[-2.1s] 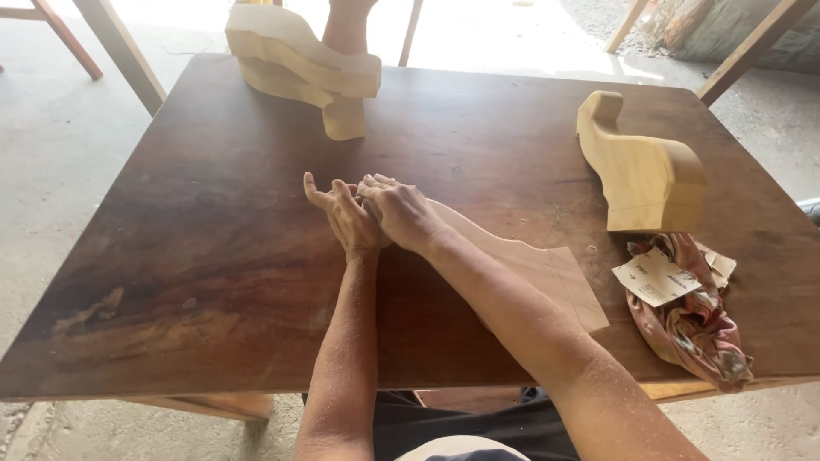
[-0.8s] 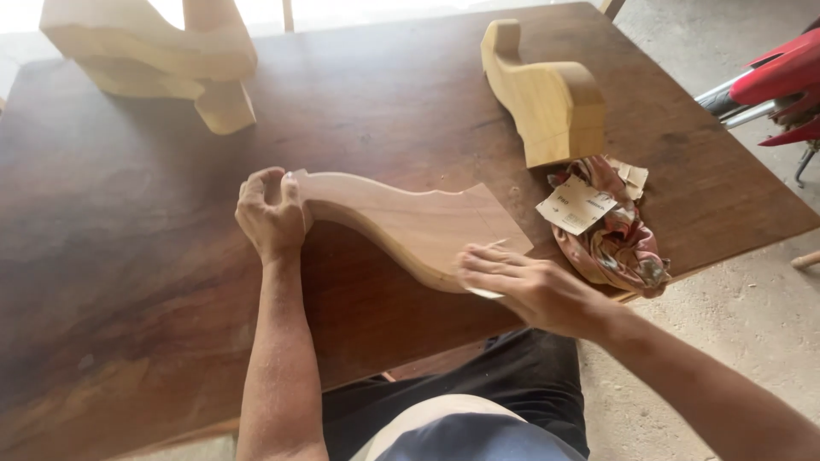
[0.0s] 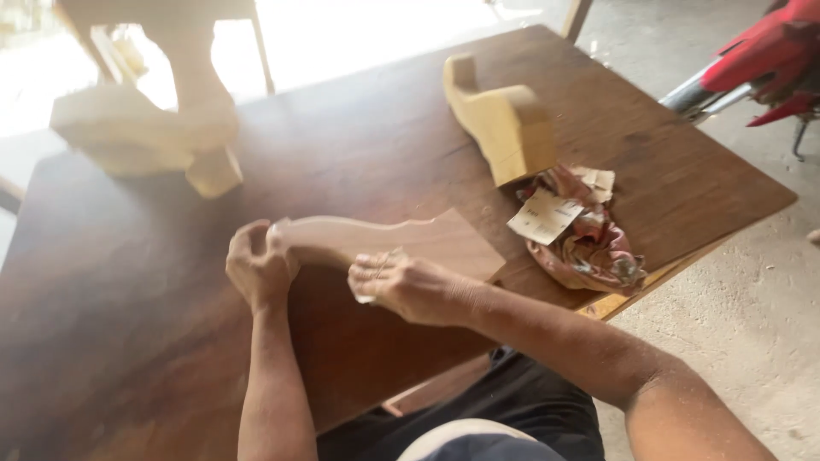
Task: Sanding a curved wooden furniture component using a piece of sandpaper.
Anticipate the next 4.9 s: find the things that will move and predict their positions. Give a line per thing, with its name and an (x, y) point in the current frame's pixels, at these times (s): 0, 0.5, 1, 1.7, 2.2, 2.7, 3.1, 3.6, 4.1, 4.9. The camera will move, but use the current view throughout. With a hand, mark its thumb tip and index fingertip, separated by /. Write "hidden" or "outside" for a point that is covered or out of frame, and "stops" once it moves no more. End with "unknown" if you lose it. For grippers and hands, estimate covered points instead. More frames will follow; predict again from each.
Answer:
curved wooden furniture leg: (381, 243) (384, 252) (379, 260) (380, 258) (388, 260) (389, 262) (387, 271) (387, 276) (395, 260) (375, 263)
small folded piece of sandpaper: (366, 292) (385, 264) (395, 257) (386, 246) (384, 226) (387, 230) (326, 228) (320, 233) (352, 269) (422, 237)
left hand: (269, 234)/(263, 227) (273, 230)/(264, 226) (273, 233)/(264, 227) (269, 228)/(262, 223) (269, 229)/(262, 223) (268, 230)/(263, 225) (270, 228)/(266, 223) (270, 233)/(265, 228) (276, 229)/(270, 224) (263, 296)/(245, 276)
right hand: (372, 295)/(355, 287) (387, 276)/(373, 264) (402, 265)/(384, 253) (396, 249)/(378, 238) (392, 236)/(374, 226) (398, 239)/(377, 232) (329, 235)/(316, 217) (322, 247)/(318, 233) (355, 278)/(335, 265) (435, 239)/(405, 231)

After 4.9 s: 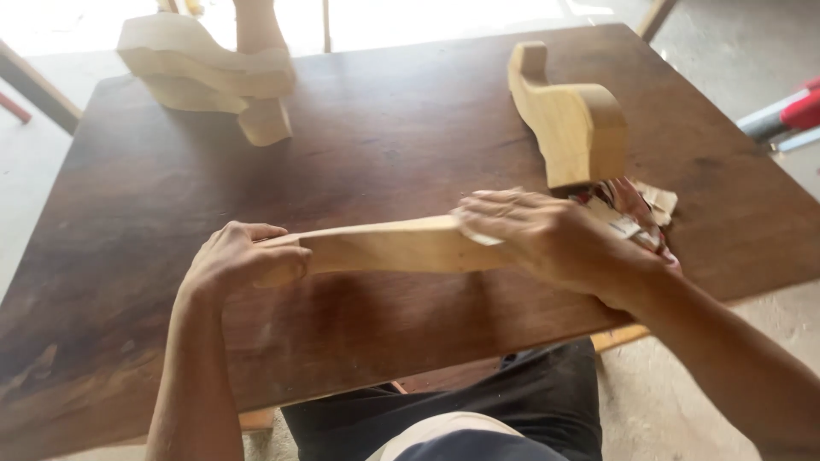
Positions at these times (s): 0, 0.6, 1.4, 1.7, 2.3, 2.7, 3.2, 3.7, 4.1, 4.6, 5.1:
curved wooden furniture leg: (423, 246) (379, 210) (388, 202) (387, 203) (388, 201) (397, 195) (398, 195) (407, 196) (424, 193) (428, 191) (431, 185)
small folded piece of sandpaper: (479, 230) (383, 216) (367, 224) (379, 219) (397, 207) (354, 217) (343, 228) (345, 225) (365, 210) (365, 218) (384, 197)
left hand: (305, 256)/(288, 232) (279, 221)/(264, 224) (271, 214)/(273, 212) (272, 209)/(273, 209) (275, 204)/(279, 205) (275, 199)/(278, 201) (276, 200)/(278, 204) (284, 206)/(287, 208) (308, 205)/(307, 200) (310, 206)/(307, 199) (314, 202)/(310, 193)
right hand: (492, 235)/(464, 220) (394, 208)/(368, 201) (372, 223)/(336, 225) (385, 222)/(354, 221) (394, 224)/(366, 223) (354, 240)/(325, 226) (336, 238)/(313, 229) (329, 253)/(305, 236) (359, 225)/(333, 209) (358, 239)/(336, 222) (366, 228)/(350, 211)

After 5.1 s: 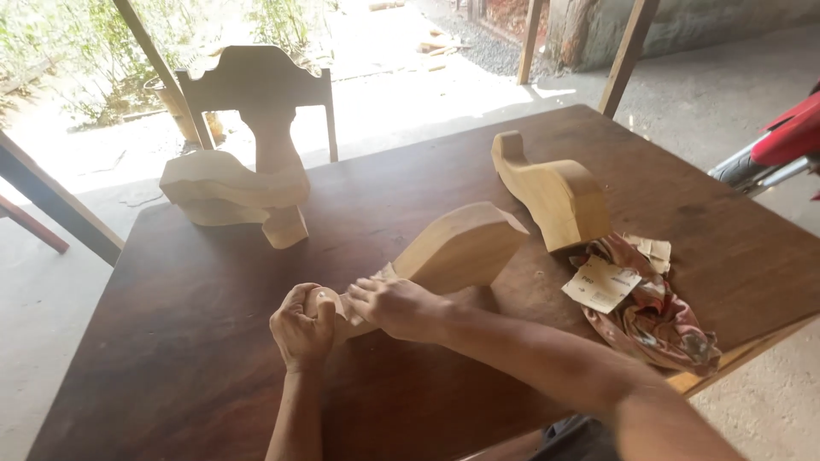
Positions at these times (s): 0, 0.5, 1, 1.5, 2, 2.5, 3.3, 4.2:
curved wooden furniture leg: (423, 262) (429, 258) (423, 257) (426, 263) (415, 265) (409, 260) (414, 264) (407, 270)
small folded piece of sandpaper: (382, 279) (353, 301) (353, 299) (370, 283) (365, 292) (366, 286) (375, 296) (404, 290)
right hand: (368, 310)/(353, 296) (361, 294)/(362, 298) (363, 300)/(364, 294) (367, 309)/(351, 295) (355, 314)/(338, 301) (356, 315)/(341, 300) (377, 317)/(363, 302) (432, 284)/(433, 274)

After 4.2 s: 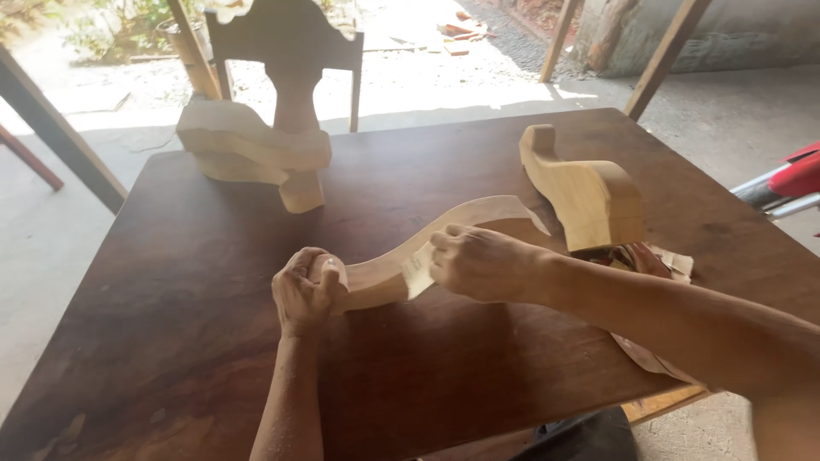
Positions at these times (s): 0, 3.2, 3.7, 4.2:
small folded piece of sandpaper: (420, 270) (390, 246) (397, 242) (405, 248)
right hand: (450, 268)/(451, 257) (378, 272)/(389, 269) (348, 285)/(362, 287) (424, 251)/(427, 249)

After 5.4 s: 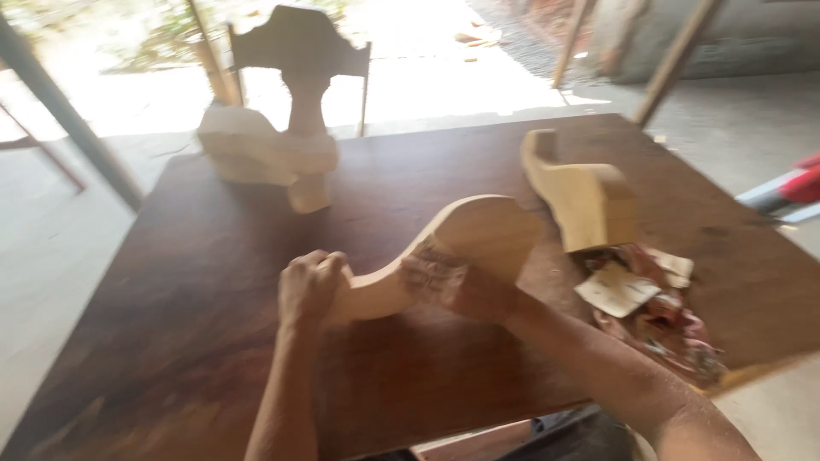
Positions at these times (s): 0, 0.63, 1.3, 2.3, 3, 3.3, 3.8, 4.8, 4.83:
curved wooden furniture leg: (429, 256) (397, 265) (435, 265) (439, 273) (424, 269) stops
small folded piece of sandpaper: (429, 262) (485, 245) (413, 282) (544, 256) hidden hidden hidden hidden hidden
left hand: (334, 262)/(336, 260) (310, 258)/(309, 256) (332, 261)/(335, 265) (332, 278)/(331, 268) (455, 291)/(418, 260) (446, 296)/(403, 266) stops
right hand: (424, 289)/(402, 281) (466, 272)/(449, 263) (410, 308)/(390, 300) (527, 279)/(515, 265) (440, 276)/(437, 229) (475, 292)/(469, 233) (457, 292)/(458, 232) (461, 300)/(465, 236) (449, 295)/(457, 232)

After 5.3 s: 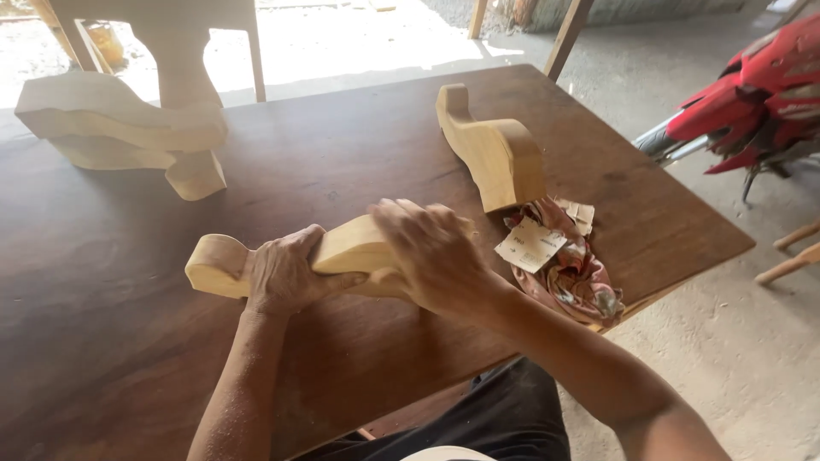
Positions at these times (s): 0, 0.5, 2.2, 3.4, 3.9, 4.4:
curved wooden furniture leg: (340, 256) (340, 252) (339, 251) (330, 246) (313, 244) (323, 239)
left hand: (369, 280)/(322, 258) (366, 276)/(320, 252) (352, 280)/(324, 242) (366, 203)/(352, 206) (351, 177)/(332, 216) (350, 179)/(335, 210)
right hand: (370, 280)/(374, 211) (369, 276)/(376, 203) (356, 252)/(339, 213) (433, 242)/(423, 216) (417, 236)/(411, 211) (412, 237)/(399, 212)

